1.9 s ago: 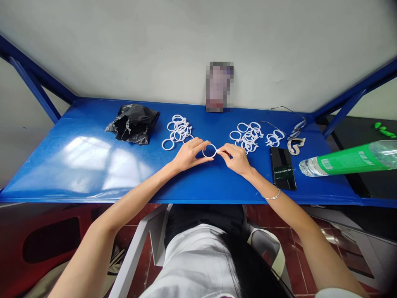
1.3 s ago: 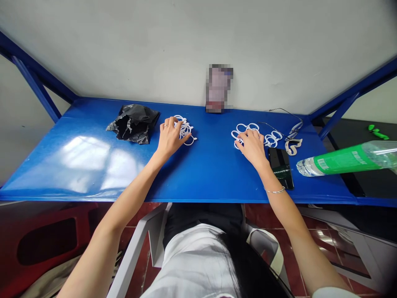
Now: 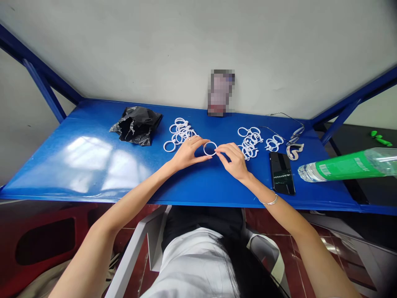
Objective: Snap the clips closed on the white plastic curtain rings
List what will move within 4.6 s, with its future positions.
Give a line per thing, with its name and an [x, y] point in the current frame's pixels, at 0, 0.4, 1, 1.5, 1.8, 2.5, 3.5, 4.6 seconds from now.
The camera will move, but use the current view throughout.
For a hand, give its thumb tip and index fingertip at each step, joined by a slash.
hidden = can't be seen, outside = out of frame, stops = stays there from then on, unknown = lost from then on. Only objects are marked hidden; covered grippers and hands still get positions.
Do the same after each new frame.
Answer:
white plastic curtain ring: [210, 149] [210, 149] [210, 150] [210, 152] [211, 152] [211, 153] [189, 133] hidden
left hand: [212, 157]/[211, 143] [212, 157]/[209, 144] [214, 159]/[211, 145] [214, 160]/[211, 147] [215, 161]/[212, 148] [215, 161]/[212, 148] [195, 137]/[190, 127] [215, 159]/[209, 158]
right hand: [218, 153]/[214, 153] [218, 151]/[216, 149] [217, 153]/[216, 151] [218, 153]/[217, 155] [219, 153]/[218, 156] [220, 154]/[219, 157] [238, 139]/[240, 132] [217, 158]/[212, 158]

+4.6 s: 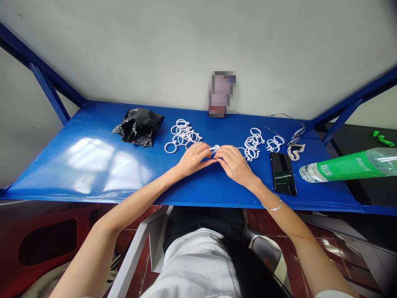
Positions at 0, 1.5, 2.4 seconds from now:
left hand: [216, 160]/[210, 159] [217, 161]/[214, 146] [218, 162]/[213, 147]
right hand: [218, 159]/[213, 159] [220, 154]/[219, 153] [219, 154]/[221, 157]

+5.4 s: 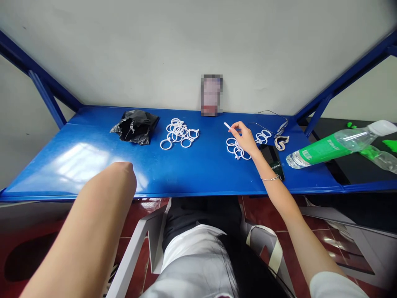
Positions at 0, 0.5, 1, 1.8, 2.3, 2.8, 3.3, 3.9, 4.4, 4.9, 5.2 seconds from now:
white plastic curtain ring: [228, 126] [215, 136] [208, 135] [205, 139] [206, 140] [206, 142] [205, 142] [206, 143] [206, 144] [198, 137] [191, 134]
right hand: [230, 127]/[231, 130] [218, 136]/[218, 137] [211, 138]/[211, 137] [210, 140]/[211, 141] [212, 141]/[211, 142] [212, 141]/[211, 143] [212, 141]/[212, 145] [212, 142]/[213, 145] [212, 143]/[213, 146] [224, 136]/[222, 135] [235, 135]/[236, 136]

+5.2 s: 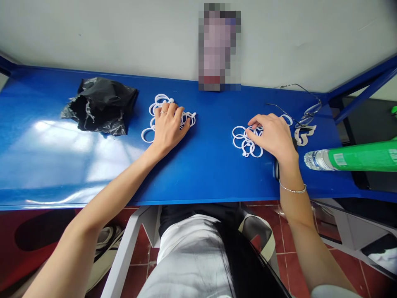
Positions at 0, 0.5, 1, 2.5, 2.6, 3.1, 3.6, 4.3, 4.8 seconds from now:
white plastic curtain ring: hidden [251, 134] [209, 141] [206, 142] stops
left hand: [192, 118]/[186, 112] [205, 144]/[210, 134] [213, 153]/[213, 134] [213, 153]/[211, 137] stops
right hand: [247, 126]/[247, 126] [243, 133]/[244, 131] [218, 142]/[217, 141] [213, 145]/[212, 142] [214, 145]/[212, 144] [215, 145]/[217, 148] stops

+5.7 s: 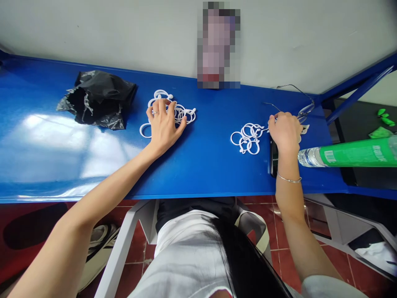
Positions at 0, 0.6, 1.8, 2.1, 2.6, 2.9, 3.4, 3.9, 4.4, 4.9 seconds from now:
white plastic curtain ring: hidden hidden [247, 117] [218, 141] [209, 140] [208, 143] [205, 137] [206, 136] [208, 136] [205, 139]
left hand: [187, 118]/[179, 102] [194, 129]/[200, 114] [197, 131]/[204, 121] [209, 150]/[215, 132] [208, 145]/[204, 144] [207, 143]/[206, 138] [207, 132]/[201, 132] [208, 137]/[204, 135] [211, 149]/[211, 126] [209, 149]/[205, 132]
right hand: [269, 111]/[273, 117] [274, 110]/[274, 118] [248, 115]/[243, 113] [219, 134]/[214, 134] [213, 139]/[205, 133] [213, 142]/[202, 133] [206, 149]/[209, 132] [213, 140]/[215, 141] [215, 139]/[217, 140] [215, 140]/[212, 137]

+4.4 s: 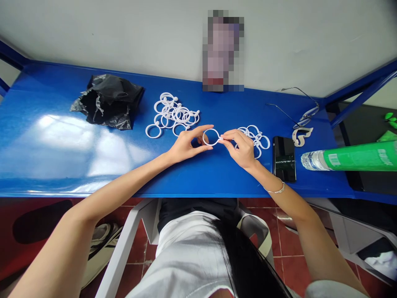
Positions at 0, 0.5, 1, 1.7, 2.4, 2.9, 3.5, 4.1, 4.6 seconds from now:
white plastic curtain ring: [211, 137] [208, 140] [209, 143] [209, 143] [201, 127] [186, 116] hidden hidden hidden
white plastic curtain ring: hidden hidden hidden hidden hidden [253, 130] [219, 143] [210, 138] [210, 135]
left hand: [214, 149]/[215, 128] [212, 149]/[209, 133] [213, 152]/[209, 137] [213, 151]/[210, 137] [204, 134]/[201, 120] [193, 122]/[189, 105] [210, 146]/[218, 137] [209, 141]/[206, 141] [211, 137]/[207, 143]
right hand: [219, 140]/[220, 141] [218, 141]/[215, 138] [218, 142]/[218, 143] [219, 141]/[221, 145] [229, 131]/[226, 128] [253, 120]/[255, 126] [222, 136]/[221, 135] [221, 139]/[217, 136] [220, 139]/[217, 135]

